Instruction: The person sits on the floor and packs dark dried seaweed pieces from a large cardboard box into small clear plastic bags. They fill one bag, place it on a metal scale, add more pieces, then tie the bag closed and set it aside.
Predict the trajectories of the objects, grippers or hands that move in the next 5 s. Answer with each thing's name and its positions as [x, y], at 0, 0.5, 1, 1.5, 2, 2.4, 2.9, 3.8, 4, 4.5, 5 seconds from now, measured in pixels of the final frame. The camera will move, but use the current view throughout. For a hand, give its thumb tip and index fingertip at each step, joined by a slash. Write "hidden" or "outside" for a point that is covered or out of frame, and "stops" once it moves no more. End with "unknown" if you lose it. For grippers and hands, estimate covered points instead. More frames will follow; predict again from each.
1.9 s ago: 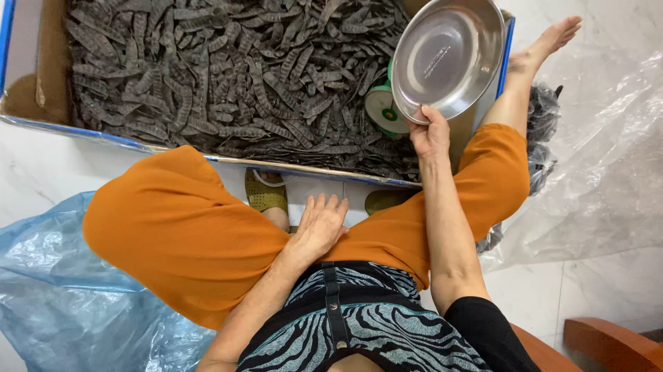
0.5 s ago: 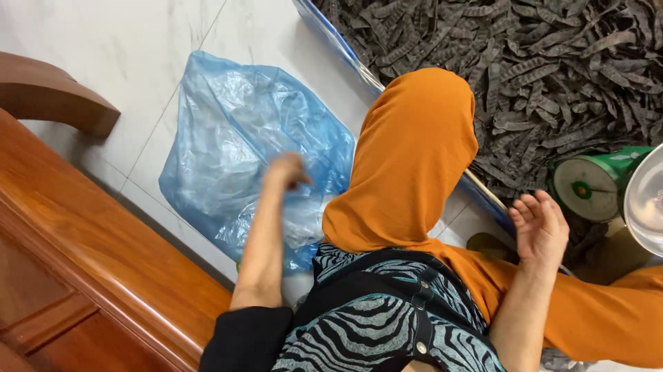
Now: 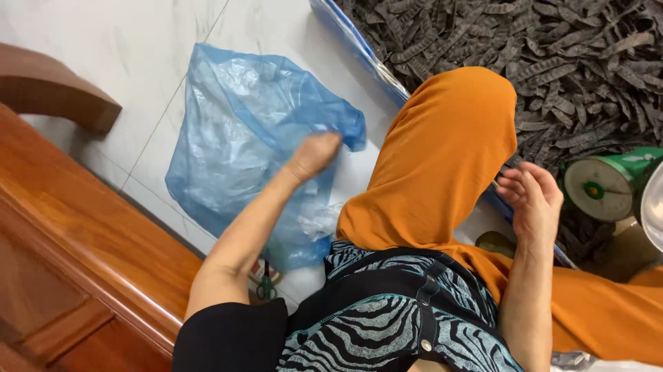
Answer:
large blue plastic bag: [254, 150] [254, 139] [227, 84] stops
small clear plastic bag: hidden hidden [347, 179] [630, 182] [614, 131] [542, 90] [529, 96] outside outside outside [488, 50]
left hand: [330, 148]/[331, 145] [320, 138]/[318, 125] [347, 161]/[342, 161] outside outside [587, 37]/[565, 31] [492, 93]/[512, 71] outside outside outside [447, 49]/[462, 2]
right hand: [527, 171]/[523, 165] [517, 179]/[512, 173] [519, 185]/[514, 177] outside outside/[647, 122] [489, 125]/[566, 57] [459, 106]/[521, 54] [445, 87]/[447, 43] [427, 75]/[409, 47] [496, 92]/[487, 57] [522, 138]/[534, 118]

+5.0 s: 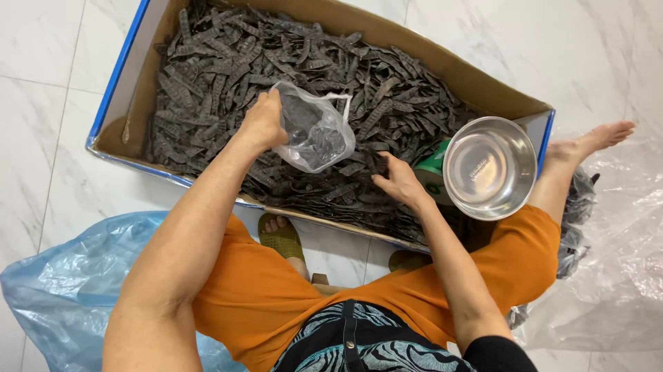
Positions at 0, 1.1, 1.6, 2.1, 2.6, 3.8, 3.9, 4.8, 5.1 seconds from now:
small clear plastic bag: [314, 129] [350, 132] [346, 126] [340, 135] [352, 132] [351, 136] [344, 127] [333, 144] [350, 130]
handful of dark dried pieces: hidden hidden [420, 174] [358, 115] [341, 130] hidden hidden hidden hidden
left hand: [282, 141]/[276, 104] [314, 148]/[321, 109] [310, 143]/[315, 103] [314, 151]/[315, 115] [313, 141]/[318, 112] [307, 141]/[316, 112] [298, 143]/[307, 108] [303, 155]/[305, 118] [317, 158]/[319, 106]
right hand: [375, 178]/[376, 157] [353, 176]/[371, 149] [404, 172]/[409, 166] [345, 116]/[351, 103] [304, 218]/[310, 202] [396, 144]/[392, 140] [398, 129]/[400, 116] [379, 121]/[374, 103] [389, 131]/[386, 121]

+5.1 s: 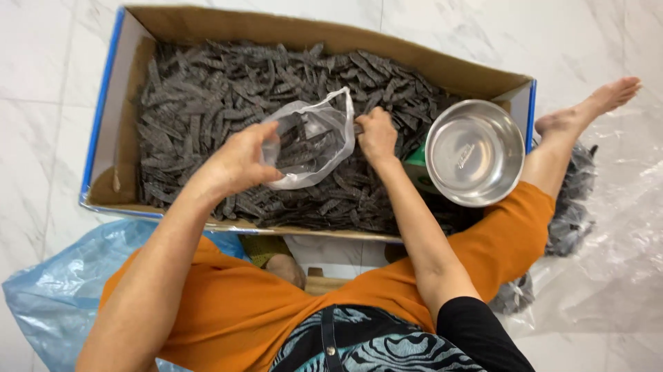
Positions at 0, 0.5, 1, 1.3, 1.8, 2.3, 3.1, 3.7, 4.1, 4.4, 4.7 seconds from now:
small clear plastic bag: [309, 143] [328, 158] [322, 139] [320, 138] [320, 131] [315, 137] [315, 132] [311, 132] [308, 134] [306, 132] [303, 138]
handful of dark dried pieces: hidden hidden [397, 181] [375, 132] hidden hidden hidden hidden hidden hidden hidden
handful of dark dried pieces: hidden hidden hidden hidden hidden hidden hidden hidden [373, 163] [364, 101] [319, 117]
left hand: [278, 176]/[274, 123] [296, 170]/[298, 136] [292, 155]/[282, 116] [292, 159]/[292, 123] [278, 148]/[291, 127] [282, 158]/[272, 109] [273, 145]/[275, 111] [255, 136]/[253, 134] [262, 147]/[260, 139] [260, 146]/[276, 112] [262, 135]/[273, 106]
right hand: [362, 132]/[358, 122] [339, 172]/[346, 169] [387, 178]/[385, 178] [346, 133]/[351, 124] [360, 143]/[360, 133] [363, 185]/[362, 177] [364, 191]/[366, 182] [344, 201]/[343, 191] [353, 175]/[358, 165] [335, 109]/[342, 99] [311, 122]/[314, 111]

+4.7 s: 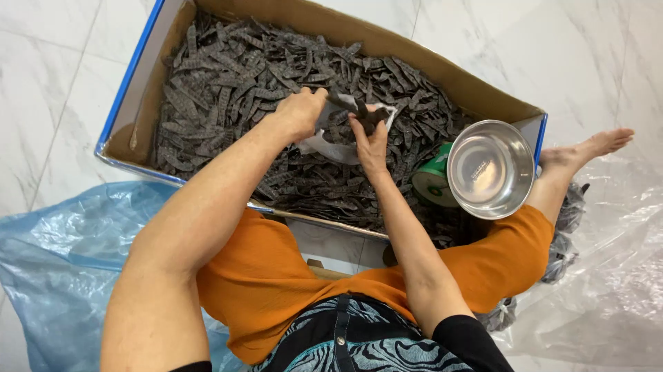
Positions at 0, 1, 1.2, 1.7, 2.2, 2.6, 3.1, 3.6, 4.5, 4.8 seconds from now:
handful of dark dried pieces: hidden hidden hidden hidden hidden hidden [403, 157] [343, 121] hidden hidden
left hand: [305, 123]/[320, 99] [302, 119]/[301, 101] [307, 115]/[317, 104] [332, 99]/[335, 93] [327, 103]/[330, 95] [326, 106]/[329, 100] [318, 109]/[326, 104] [313, 108]/[320, 108] [325, 98]/[327, 98] [321, 97]/[320, 98]
right hand: [352, 119]/[356, 109] [383, 117]/[381, 111] [371, 168]/[373, 163] [314, 198]/[311, 181] [352, 177]/[353, 171] [339, 209]/[338, 181] [386, 157]/[388, 153] [342, 123]/[345, 119] [305, 208]/[296, 183] [305, 197]/[292, 180]

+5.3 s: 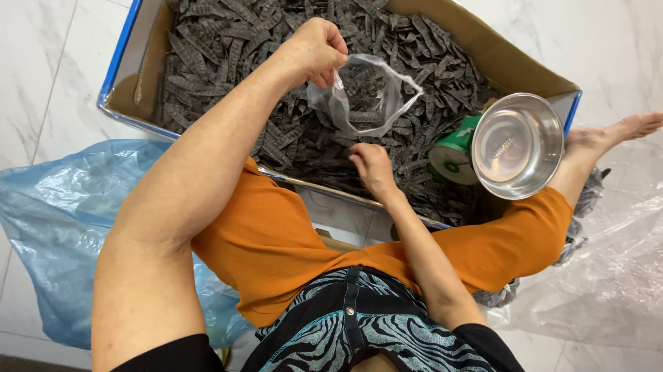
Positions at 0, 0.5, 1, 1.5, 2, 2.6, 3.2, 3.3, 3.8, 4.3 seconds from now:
small clear plastic bag: [363, 96] [362, 97] [361, 96] [358, 98] [359, 103] [363, 111] [323, 114] [313, 120] [351, 132] [378, 87]
left hand: [343, 54]/[341, 55] [343, 55]/[341, 55] [342, 57]/[344, 55] [345, 60]/[345, 58] [345, 63]/[343, 61] [352, 86]/[360, 69] [311, 47]/[310, 29] [305, 65]/[304, 47] [339, 89]/[330, 72] [368, 25]/[346, 8]
right hand: [352, 157]/[354, 150] [344, 159]/[355, 145] [358, 151]/[359, 141] [315, 152]/[315, 151] [333, 165]/[335, 164] [368, 123]/[369, 123] [336, 128]/[327, 119] [335, 133]/[320, 112] [380, 161]/[400, 137] [375, 164]/[379, 146]

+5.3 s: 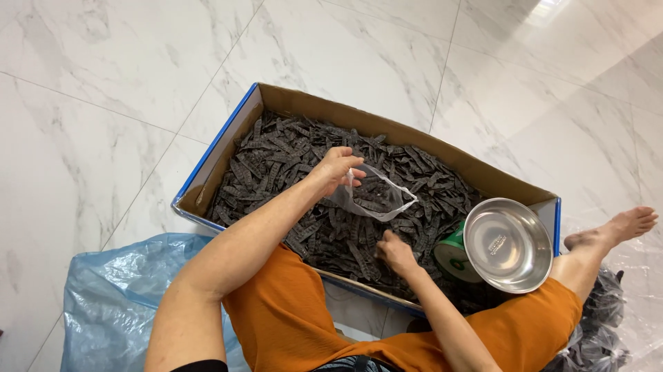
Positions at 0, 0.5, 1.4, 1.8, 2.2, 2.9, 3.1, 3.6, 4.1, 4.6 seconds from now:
small clear plastic bag: [373, 193] [371, 191] [374, 189] [365, 186] [358, 189] [368, 194] [370, 193] [365, 192] stops
handful of dark dried pieces: hidden hidden [427, 246] [380, 173] [364, 183] hidden hidden hidden hidden hidden
right hand: [380, 254]/[380, 249] [372, 242]/[387, 242] [427, 245]/[433, 246] [391, 186]/[392, 189] [366, 196]/[368, 191] [399, 233]/[416, 224] [394, 216]/[400, 225] [403, 221]/[400, 231] [408, 252]/[418, 245] [415, 262]/[413, 262]

